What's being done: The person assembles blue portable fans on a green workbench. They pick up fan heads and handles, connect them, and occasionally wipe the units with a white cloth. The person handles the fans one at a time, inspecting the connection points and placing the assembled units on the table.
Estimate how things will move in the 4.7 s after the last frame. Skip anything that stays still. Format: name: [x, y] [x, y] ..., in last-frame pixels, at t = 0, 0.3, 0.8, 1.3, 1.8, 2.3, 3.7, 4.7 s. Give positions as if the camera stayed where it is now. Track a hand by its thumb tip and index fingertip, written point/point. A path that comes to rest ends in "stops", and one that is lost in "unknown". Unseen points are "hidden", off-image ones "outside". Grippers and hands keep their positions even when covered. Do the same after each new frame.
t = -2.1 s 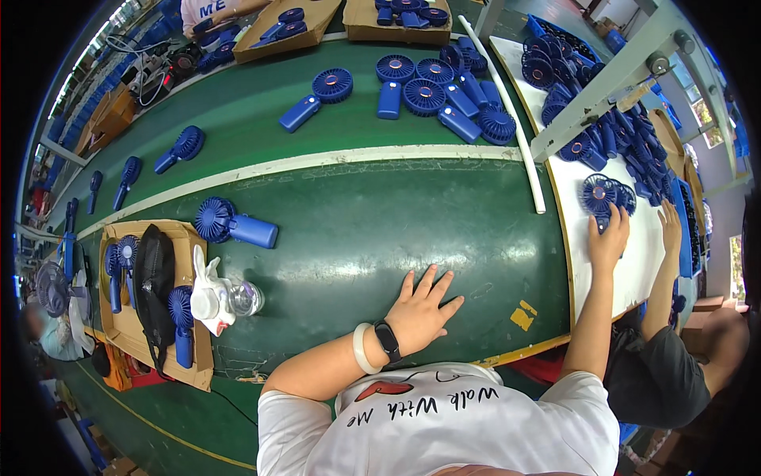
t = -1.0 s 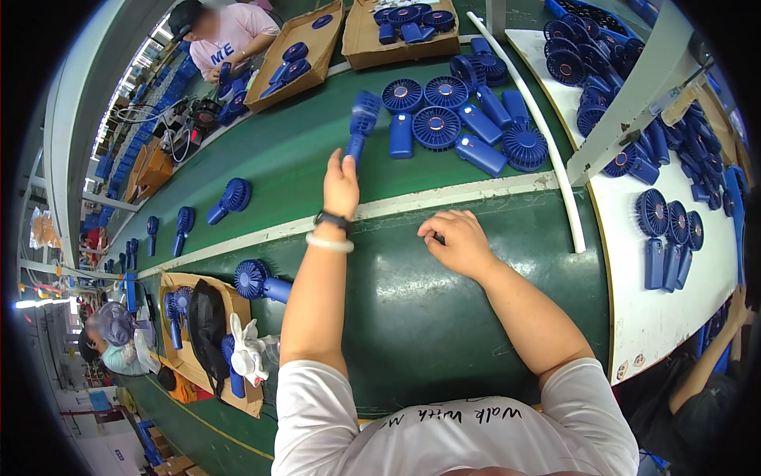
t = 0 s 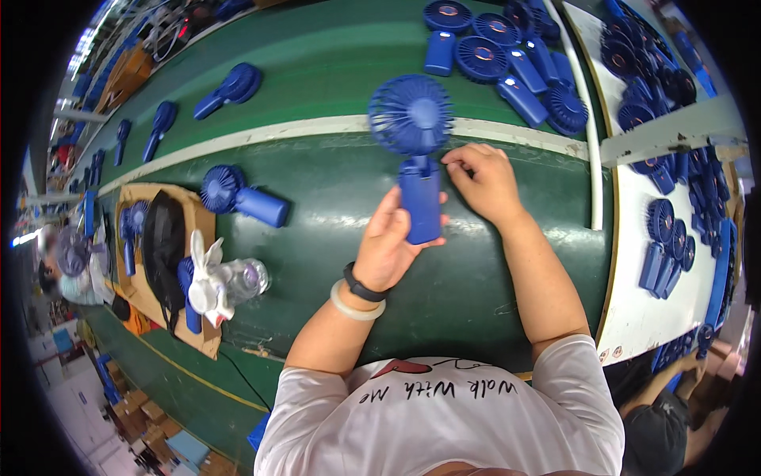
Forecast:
clear bottle with white cloth: [224, 281] [224, 281] [223, 275] [256, 324] [319, 281] [283, 300] [305, 282] [311, 283]
blue handheld fan: [415, 155] [435, 221] [249, 271] [216, 249] [230, 253] [243, 241] [251, 230] [255, 221]
left hand: [402, 208]/[420, 179] [418, 310]/[435, 242] [244, 353]/[267, 297] [241, 307]/[218, 266] [239, 308]/[248, 268] [268, 296]/[245, 247] [310, 279]/[272, 246] [263, 281]/[252, 234]
right hand: [454, 167]/[451, 162] [399, 213]/[392, 194] [268, 290]/[250, 231] [298, 286]/[274, 273] [353, 305]/[342, 231] [324, 266]/[302, 248] [307, 265]/[302, 252] [324, 267]/[311, 248]

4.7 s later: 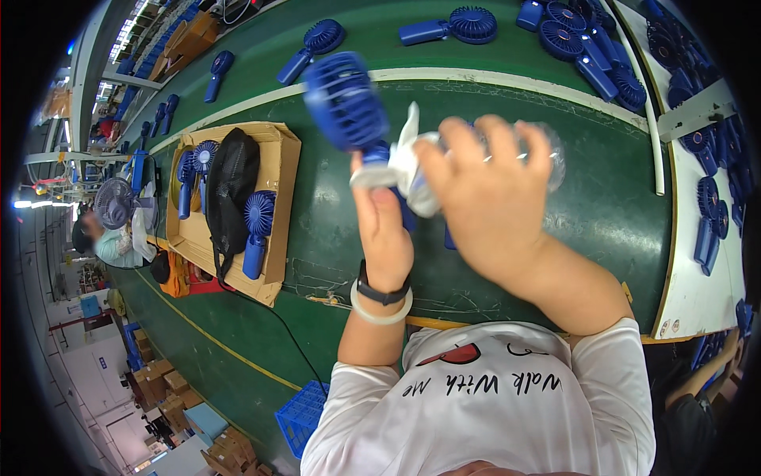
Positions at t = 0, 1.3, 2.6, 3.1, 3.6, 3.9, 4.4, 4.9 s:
clear bottle with white cloth: [458, 164] [329, 137] [334, 148] stops
blue handheld fan: [366, 137] [281, 178] [501, 92] [492, 90] [490, 88] [490, 88] [480, 90] [460, 87]
blue handheld fan: [451, 238] [451, 238] [601, 187] [560, 49] [543, 59] [545, 59] [537, 63] [545, 62]
left hand: [376, 186]/[362, 148] [286, 213]/[314, 186] [522, 118]/[508, 98] [512, 113]/[496, 90] [507, 107]/[498, 90] [508, 109]/[496, 90] [499, 107]/[491, 93] [510, 122]/[493, 108]
right hand: [447, 176]/[440, 152] [327, 175]/[332, 121] [606, 226]/[618, 193] [591, 72]/[545, 61] [577, 81]/[532, 71] [580, 81]/[531, 70] [553, 86]/[530, 82] [540, 95]/[536, 77]

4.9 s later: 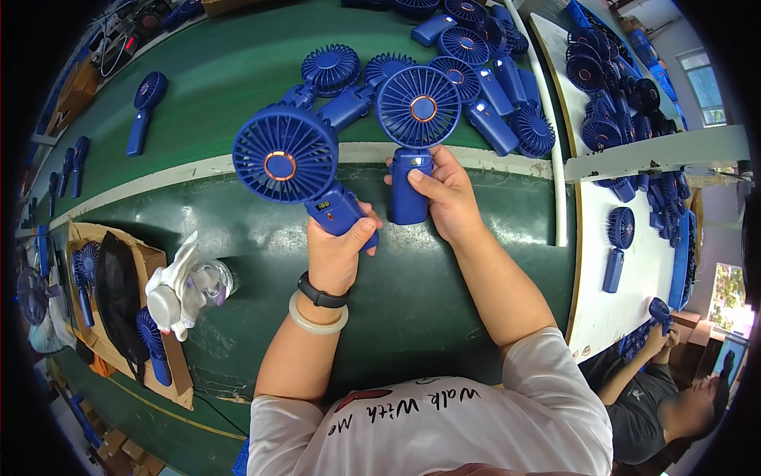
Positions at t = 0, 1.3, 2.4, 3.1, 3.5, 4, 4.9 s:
blue handheld fan: [309, 181] [308, 193] [319, 197] [353, 224] [571, 302] [644, 337] [621, 264]
blue handheld fan: [415, 140] [343, 163] [351, 164] [387, 187] [556, 248] [624, 295] [629, 257]
blue handheld fan: [476, 104] [450, 146] [435, 150] [433, 164] [555, 218] [613, 277] [635, 259]
blue handheld fan: [371, 87] [371, 87] [371, 87] [371, 87] [371, 87] [419, 91] [353, 245]
blue handheld fan: [319, 81] [319, 81] [319, 81] [319, 81] [319, 81] [389, 62] [285, 236]
left hand: [369, 220]/[352, 197] [357, 243]/[351, 181] [372, 245]/[358, 184] [397, 269]/[394, 191] [491, 344]/[537, 277] [387, 118]/[363, 94] [336, 293]/[319, 255]
right hand: [410, 172]/[407, 143] [497, 162]/[431, 150] [425, 183]/[424, 153] [414, 192]/[417, 153] [531, 329]/[513, 239] [626, 331]/[602, 273] [608, 270]/[629, 255]

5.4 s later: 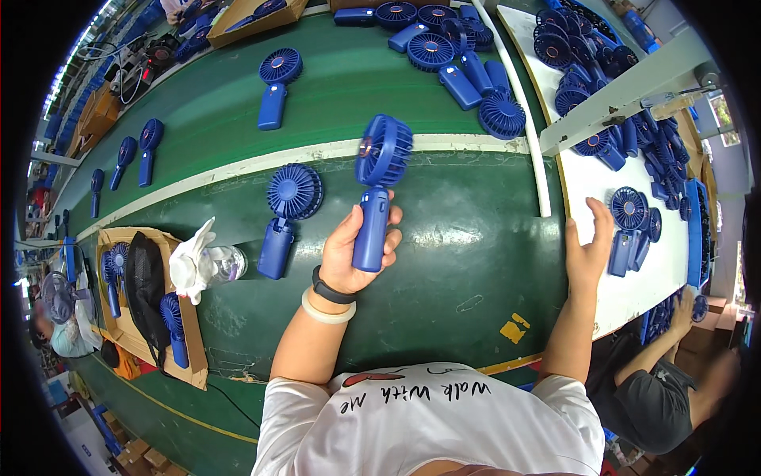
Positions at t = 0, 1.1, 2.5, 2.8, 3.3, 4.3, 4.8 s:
blue handheld fan: [379, 188] [359, 185] hidden hidden hidden hidden hidden
blue handheld fan: [287, 217] [287, 217] [300, 173] [350, 145] [320, 145] [330, 158] [305, 156]
blue handheld fan: [276, 86] [276, 86] [276, 86] [276, 86] [276, 86] [357, 64] [235, 98]
blue handheld fan: [444, 68] [444, 68] [444, 68] [442, 68] [438, 97] [460, 253] [460, 253]
blue handheld fan: [470, 58] [470, 58] [470, 58] [462, 55] [457, 79] [488, 318] [488, 318]
left hand: [355, 203]/[388, 194] [360, 215]/[374, 189] [297, 203]/[319, 176] [325, 169]/[363, 157] [342, 169]/[343, 151] [330, 174]/[348, 155] [299, 176]/[334, 146]
right hand: [574, 222]/[589, 200] [473, 141]/[480, 115] [367, 118]/[363, 91] [452, 105]/[476, 81] [451, 143]/[465, 119] [412, 98]/[425, 68] [417, 141]/[370, 103]

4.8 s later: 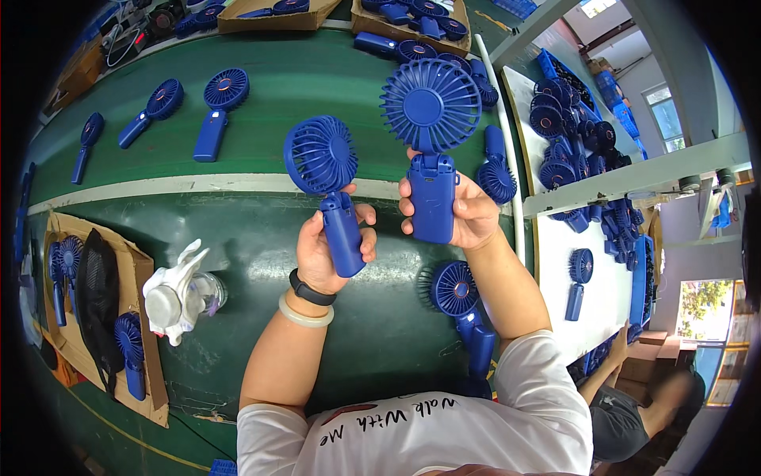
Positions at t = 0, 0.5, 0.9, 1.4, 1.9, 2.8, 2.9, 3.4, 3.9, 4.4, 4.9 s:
blue handheld fan: [329, 190] [337, 191] [342, 201] [340, 206] [322, 208] [346, 218] [357, 220] [328, 194] [326, 189] [326, 193] [339, 198]
blue handheld fan: [432, 145] [443, 162] [436, 161] [433, 160] [362, 187] [383, 204] [399, 205] [431, 199] [432, 196] [435, 193] [407, 182]
left hand: [314, 209]/[352, 183] [323, 214]/[353, 188] [327, 220]/[353, 204] [320, 220]/[358, 193] [296, 220]/[349, 203] [326, 238]/[360, 210] [341, 243]/[372, 204] [338, 206]/[334, 181] [375, 238]/[363, 214] [375, 247]/[364, 218] [368, 251]/[387, 200]
right hand: [460, 206]/[410, 153] [428, 198]/[417, 167] [418, 195]/[414, 169] [414, 194]/[412, 166] [439, 247]/[428, 228] [436, 263]/[430, 235] [395, 239]/[400, 200] [422, 219]/[413, 196] [419, 218]/[412, 194] [421, 216]/[415, 191] [385, 243]/[408, 183]

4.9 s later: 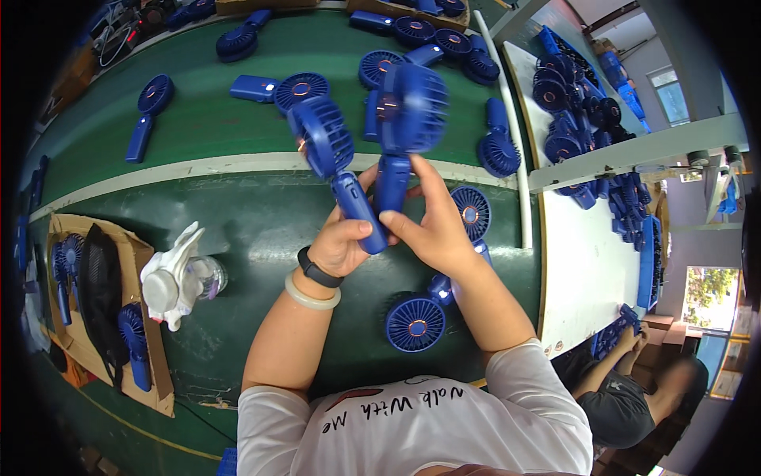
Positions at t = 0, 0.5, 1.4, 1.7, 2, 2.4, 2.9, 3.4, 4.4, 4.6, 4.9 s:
blue handheld fan: [338, 170] [332, 172] [356, 172] [324, 173] [331, 176] [329, 174] [329, 174] [333, 177] [331, 183] [337, 187] [475, 236]
blue handheld fan: [404, 143] [357, 158] [403, 157] [361, 149] [366, 151] [364, 151] [363, 149] [369, 153] [369, 159] [382, 166] [473, 174]
blue handheld fan: [377, 88] [377, 88] [424, 87] [445, 106] [464, 137] [461, 155] [467, 134] [461, 147] [464, 157] [465, 162] [474, 163]
left hand: [370, 223]/[388, 172] [309, 224]/[385, 181] [360, 236]/[385, 182] [354, 226]/[369, 172] [371, 235]/[377, 181] [369, 233]/[374, 180] [370, 229]/[374, 180] [376, 236]/[376, 183] [382, 241]/[380, 181] [388, 251]/[394, 174] [452, 286]/[439, 206]
right hand: [387, 216]/[409, 154] [359, 224]/[366, 182] [419, 128]/[438, 107] [459, 126]/[432, 120] [492, 186]/[427, 147] [484, 171]/[420, 172] [473, 179]/[435, 138] [447, 184]/[436, 161] [439, 185]/[435, 163] [435, 188]/[432, 160] [429, 287]/[432, 203]

